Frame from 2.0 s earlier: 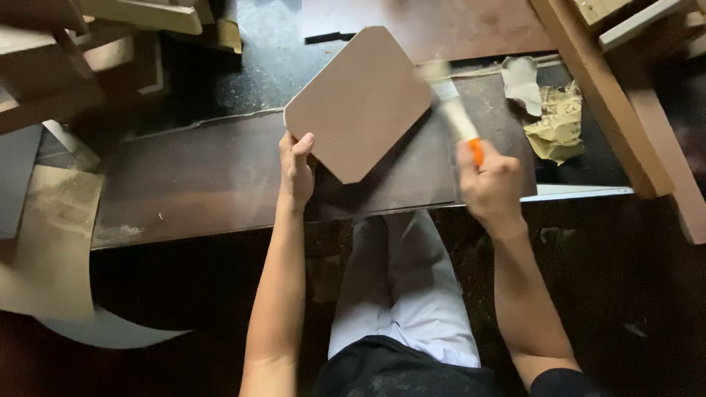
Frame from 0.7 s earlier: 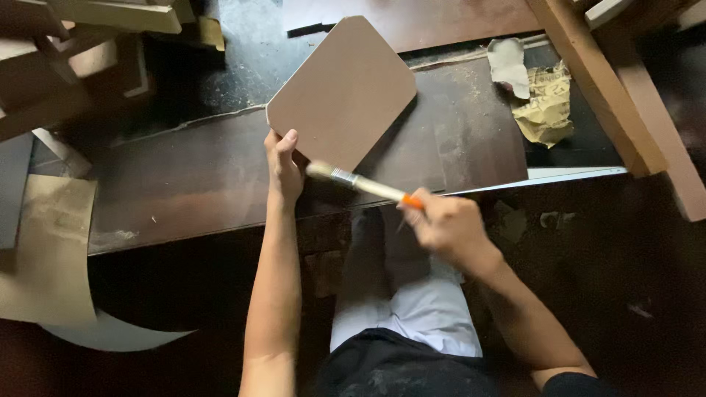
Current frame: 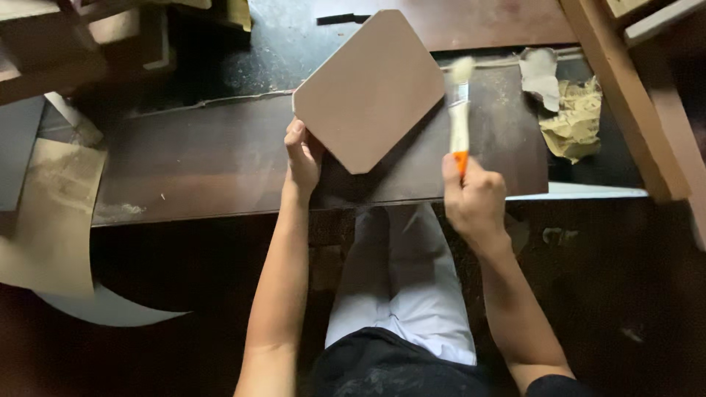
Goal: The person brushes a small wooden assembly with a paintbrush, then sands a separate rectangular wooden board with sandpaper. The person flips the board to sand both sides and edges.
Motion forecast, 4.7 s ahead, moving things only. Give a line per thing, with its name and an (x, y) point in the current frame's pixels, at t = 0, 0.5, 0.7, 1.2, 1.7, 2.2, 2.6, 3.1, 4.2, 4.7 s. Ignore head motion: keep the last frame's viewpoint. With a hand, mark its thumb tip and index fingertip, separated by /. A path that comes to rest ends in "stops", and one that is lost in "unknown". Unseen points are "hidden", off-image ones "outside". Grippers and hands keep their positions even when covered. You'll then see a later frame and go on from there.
brown wooden assembly with cut corners: (368, 92) (372, 92) (373, 90) (372, 93) (368, 96) (386, 99) outside outside hidden hidden
paintbrush with orange-tipped handle: (459, 116) (404, 107) (361, 142) (340, 148) (396, 113) (463, 36) outside outside (357, 82) (349, 61)
small gray piece of sandpaper: (539, 77) (539, 77) (539, 77) (539, 77) (539, 77) (539, 77) (539, 77) (539, 77) (448, 78) (344, 69)
left hand: (296, 124)/(323, 108) (293, 128)/(326, 103) (293, 126)/(322, 99) (291, 130)/(321, 106) (329, 127)/(327, 112) (319, 122)/(339, 117) (324, 119)/(343, 107) (326, 118)/(342, 106) (379, 106)/(375, 87) (353, 91)/(341, 72)
right hand: (437, 166)/(442, 187) (416, 160)/(422, 172) (413, 164)/(414, 183) (407, 154)/(410, 185) (399, 161)/(387, 187) (426, 101)/(397, 110) outside outside (468, 87)/(471, 81) (359, 80)/(361, 68)

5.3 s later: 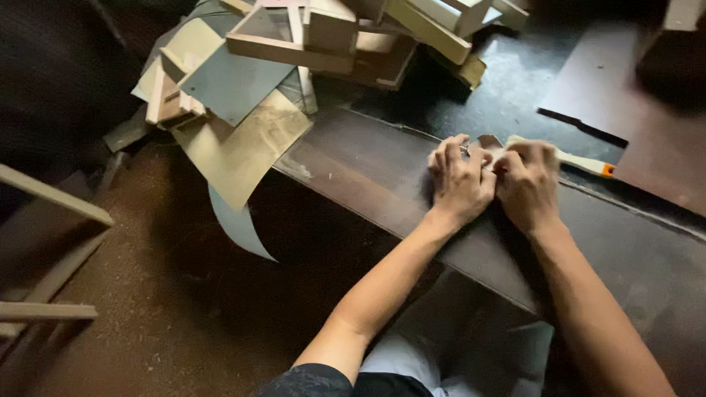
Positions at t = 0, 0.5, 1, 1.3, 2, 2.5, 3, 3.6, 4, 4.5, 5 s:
small gray piece of sandpaper: (485, 151) (490, 156) (490, 154) (497, 155) (577, 152) (682, 207) (639, 240) (644, 239) (608, 252) outside outside
pale rectangular wooden board assembly: (455, 11) (455, 11) outside outside (527, 7) (620, 246) (598, 259) (610, 261) (608, 257) (601, 249) (603, 247)
left hand: (484, 170)/(482, 153) (458, 62)/(413, 61) outside/(434, 3) (449, 9)/(441, 17) (448, 37)/(451, 65) (502, 205)/(501, 218) (565, 200)/(534, 212) (567, 201)/(535, 211) (566, 199)/(538, 210) stops
right hand: (498, 170)/(503, 168) (494, 181)/(499, 171) (492, 180)/(501, 169) (493, 174)/(509, 164) (573, 169)/(578, 175) (657, 223)/(664, 219) (578, 244)/(643, 215) (588, 238)/(644, 211) (572, 253)/(605, 225) (699, 224)/(696, 222) (698, 245)/outside

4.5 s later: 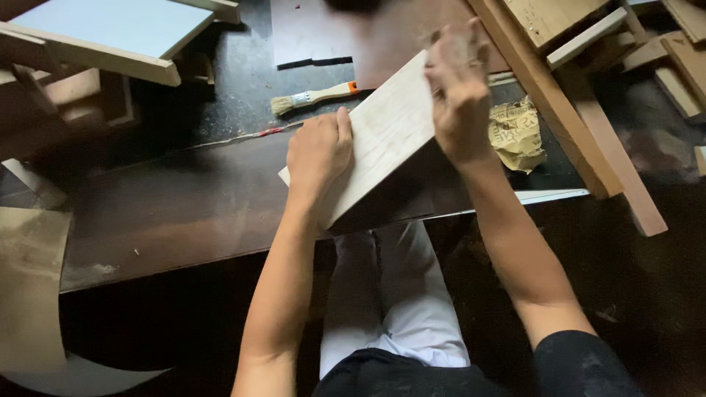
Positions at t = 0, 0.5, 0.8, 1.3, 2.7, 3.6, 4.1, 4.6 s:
small gray piece of sandpaper: (452, 50) (447, 68) (420, 89) (393, 107) (415, 119) (388, 142) (380, 133) (397, 129)
pale rectangular wooden board assembly: (373, 136) (374, 134) (375, 133) (377, 132) (381, 135) (380, 136) (377, 135) (403, 121)
left hand: (344, 110)/(338, 133) (343, 107)/(340, 129) (344, 105)/(339, 128) (344, 106)/(340, 126) (343, 109)/(340, 133) (340, 110)/(338, 129) (339, 110)/(334, 135) (318, 151)/(326, 152)
right hand: (425, 65)/(426, 64) (436, 80)/(445, 52) (392, 123)/(400, 99) (402, 102)/(411, 84) (411, 133)/(397, 124) (388, 157)/(378, 136) (379, 156)/(369, 124) (364, 180)/(381, 115)

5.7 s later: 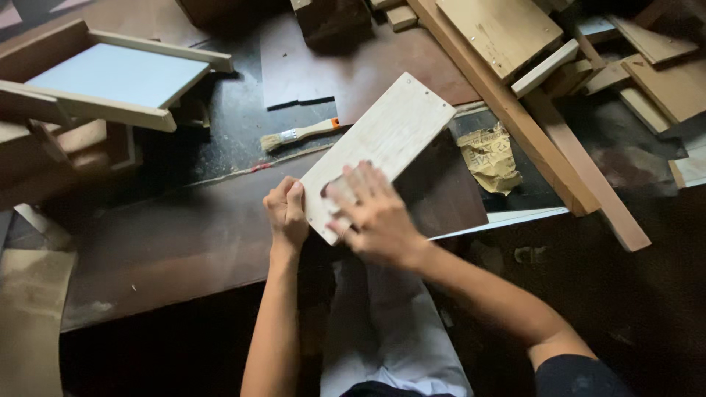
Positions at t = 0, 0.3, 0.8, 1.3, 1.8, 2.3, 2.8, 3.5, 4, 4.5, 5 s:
small gray piece of sandpaper: (344, 195) (340, 197) (374, 156) (351, 189) (358, 176) (361, 163) (358, 179) (436, 124) (403, 144) (372, 152) (385, 130)
right hand: (332, 225)/(335, 188) (338, 212)/(332, 192) (369, 169)/(359, 164) (353, 217)/(337, 200) (346, 206)/(346, 195) (351, 190)/(342, 172) (350, 211)/(337, 196) (408, 148)/(401, 133) (390, 165)/(381, 170) (364, 181)/(350, 161) (372, 140)/(371, 139)

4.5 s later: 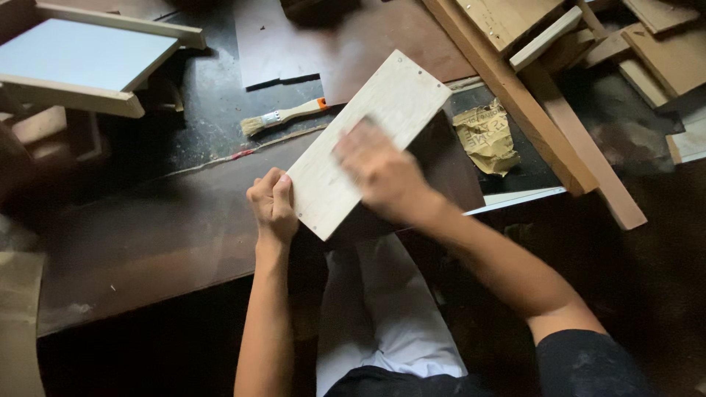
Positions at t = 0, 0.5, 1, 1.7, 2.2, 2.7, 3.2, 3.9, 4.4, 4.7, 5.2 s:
small gray piece of sandpaper: (359, 137) (372, 113) (387, 132) (361, 147) (360, 166) (357, 177) (387, 129) (343, 188) (329, 171) (391, 65) (348, 119)
right hand: (351, 168)/(336, 147) (359, 124)/(358, 123) (391, 88)/(380, 113) (357, 146)/(347, 148) (361, 176)/(356, 165) (346, 194)/(347, 183) (381, 141)/(367, 141) (343, 209)/(335, 198) (326, 181)/(324, 176) (387, 85)/(385, 78) (354, 138)/(348, 132)

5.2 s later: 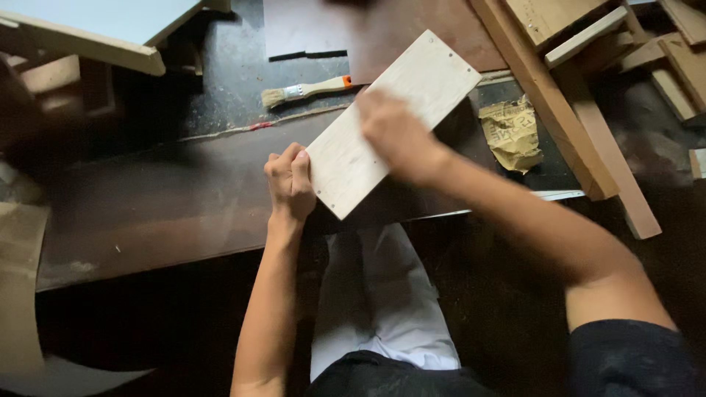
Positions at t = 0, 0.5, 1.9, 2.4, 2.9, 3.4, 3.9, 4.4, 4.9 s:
small gray piece of sandpaper: (377, 105) (343, 118) (381, 144) (452, 85) (437, 76) (439, 92) (491, 72) (409, 135) (387, 124)
pale rectangular wooden board assembly: (387, 125) (386, 126) (385, 124) (389, 128) (381, 123) (384, 128) (379, 134) (370, 139) (354, 121)
left hand: (302, 155)/(308, 168) (302, 156)/(307, 170) (301, 148)/(308, 161) (301, 152)/(308, 164) (292, 153)/(297, 165) (305, 132)/(300, 135) (383, 87)/(359, 113) (368, 203)/(335, 112) (380, 164)/(300, 105)
right hand: (379, 126)/(373, 119) (346, 138)/(339, 136) (377, 160)/(365, 145) (415, 125)/(409, 119) (411, 89)/(410, 66) (448, 128)/(426, 90) (502, 121)/(499, 131) (421, 150)/(393, 137) (397, 161)/(390, 121)

